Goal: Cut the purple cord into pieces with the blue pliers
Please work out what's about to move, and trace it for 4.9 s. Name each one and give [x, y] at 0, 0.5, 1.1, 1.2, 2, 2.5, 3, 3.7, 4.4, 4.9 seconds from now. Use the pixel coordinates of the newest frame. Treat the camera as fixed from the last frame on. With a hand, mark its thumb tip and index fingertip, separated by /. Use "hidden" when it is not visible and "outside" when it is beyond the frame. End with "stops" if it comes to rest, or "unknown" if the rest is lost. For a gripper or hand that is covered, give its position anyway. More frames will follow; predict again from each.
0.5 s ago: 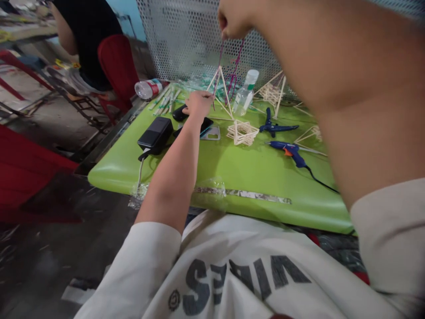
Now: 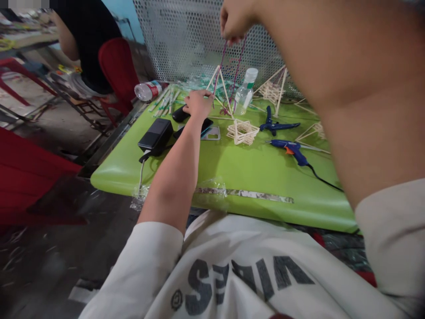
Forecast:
purple cord: [238, 66] [245, 69] [241, 70] [241, 70] [240, 71] [248, 58] [282, 69] outside [392, 113] [292, 122]
left hand: [211, 98]/[211, 99] [209, 97]/[211, 98] [209, 98]/[212, 100] [208, 98]/[211, 99] [211, 92]/[212, 94] [212, 63]/[211, 72] unknown
right hand: [222, 39]/[225, 34] [226, 62]/[230, 54] unknown

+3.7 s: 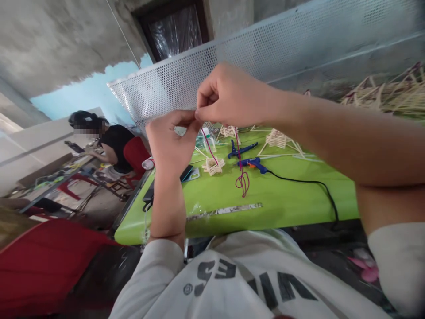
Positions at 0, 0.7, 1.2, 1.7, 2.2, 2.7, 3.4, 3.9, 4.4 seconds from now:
purple cord: [238, 146] [208, 154] [212, 158] [209, 157] [212, 161] [211, 161] [211, 158] stops
blue pliers: [238, 151] [238, 151] [236, 152] [235, 154] [234, 156] [232, 142] [227, 128] [227, 130] [228, 132]
left hand: [202, 119]/[202, 120] [199, 115]/[191, 119] [208, 118]/[197, 121] [212, 121]/[204, 112] [216, 130]/[209, 106] [213, 128]/[203, 103] [208, 113]/[192, 92] [210, 124]/[200, 95] [210, 125]/[211, 101]
right hand: [203, 118]/[205, 124] [225, 121]/[227, 123] [240, 158]/[234, 151] unknown

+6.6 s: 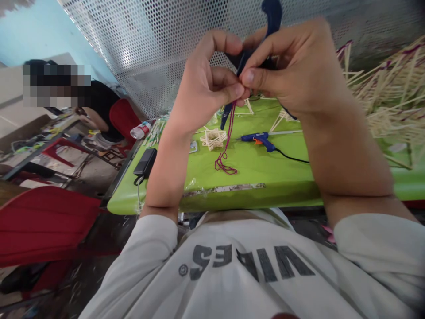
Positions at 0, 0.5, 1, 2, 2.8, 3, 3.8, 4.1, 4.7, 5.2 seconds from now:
purple cord: [230, 128] [235, 112] [218, 95] [210, 102] [217, 110] [221, 112] stops
blue pliers: [249, 64] [278, 40] [304, 18] [257, 70] [266, 76] [263, 81] [259, 86] [261, 85] [257, 85] [265, 77]
left hand: [247, 75]/[234, 55] [251, 99]/[245, 99] [225, 55]/[224, 89] [205, 48]/[199, 49] [218, 55]/[201, 31] [226, 42]/[215, 37] [227, 115]/[230, 50] [228, 99]/[232, 50] [224, 88]/[228, 55] [219, 98]/[215, 50]

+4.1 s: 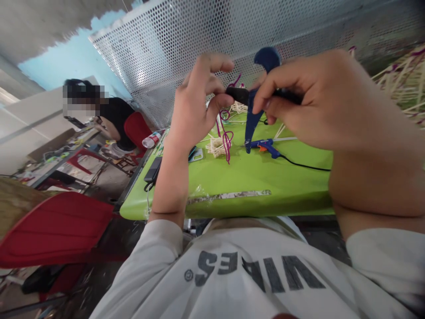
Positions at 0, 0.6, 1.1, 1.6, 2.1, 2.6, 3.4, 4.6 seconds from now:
purple cord: [223, 126] [222, 126] [223, 124] [222, 124] [223, 124] [224, 131] [225, 139] [224, 136]
blue pliers: [256, 99] [254, 99] [259, 93] [261, 93] [263, 92] [263, 95] [268, 95] [263, 89]
left hand: [226, 113]/[228, 73] [224, 103]/[227, 74] [219, 112]/[215, 72] [219, 114]/[213, 75] [218, 109]/[218, 89] [220, 116]/[232, 97] [222, 112]/[238, 95] [221, 112]/[208, 99]
right hand: [270, 104]/[255, 119] [261, 101]/[254, 105] [262, 98]/[264, 93] [259, 98]/[273, 91] [261, 99]/[276, 88] [267, 101]/[276, 90] [267, 105]/[283, 98] [242, 108]/[236, 91]

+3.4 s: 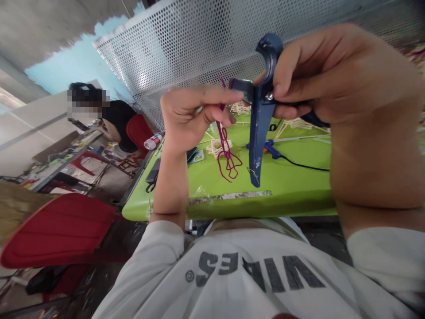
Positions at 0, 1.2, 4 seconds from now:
purple cord: [224, 140] [223, 138] [266, 114]
left hand: [221, 114]/[237, 97] [220, 114]/[208, 101] [277, 128]/[270, 128]
right hand: [263, 107]/[280, 100] [240, 111]/[235, 94] unknown

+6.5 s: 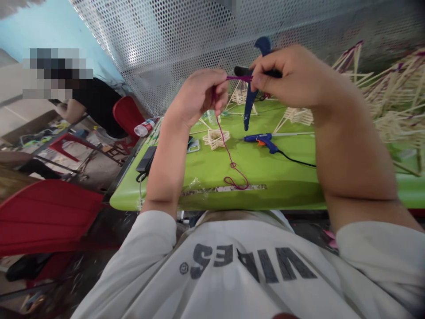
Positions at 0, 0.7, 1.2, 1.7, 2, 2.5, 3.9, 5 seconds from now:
purple cord: [218, 102] [214, 93] [209, 88] [210, 82] [210, 80] [215, 86] [222, 119] [237, 106]
blue pliers: [253, 83] [253, 89] [250, 94] [251, 94] [251, 94] [249, 99] [254, 80] [266, 67]
left hand: [208, 33]/[216, 93] [201, 11]/[199, 79] [190, 21]/[202, 74] [186, 6]/[208, 63] [183, 35]/[202, 57] [205, 39]/[196, 49] [222, 68]/[221, 55] [250, 57]/[227, 58]
right hand: [246, 87]/[253, 94] [252, 89]/[267, 98] [249, 91]/[260, 101] [249, 90]/[263, 101] [250, 92]/[261, 100] [246, 94]/[255, 106] [258, 91]/[261, 91] [246, 89]/[243, 73]

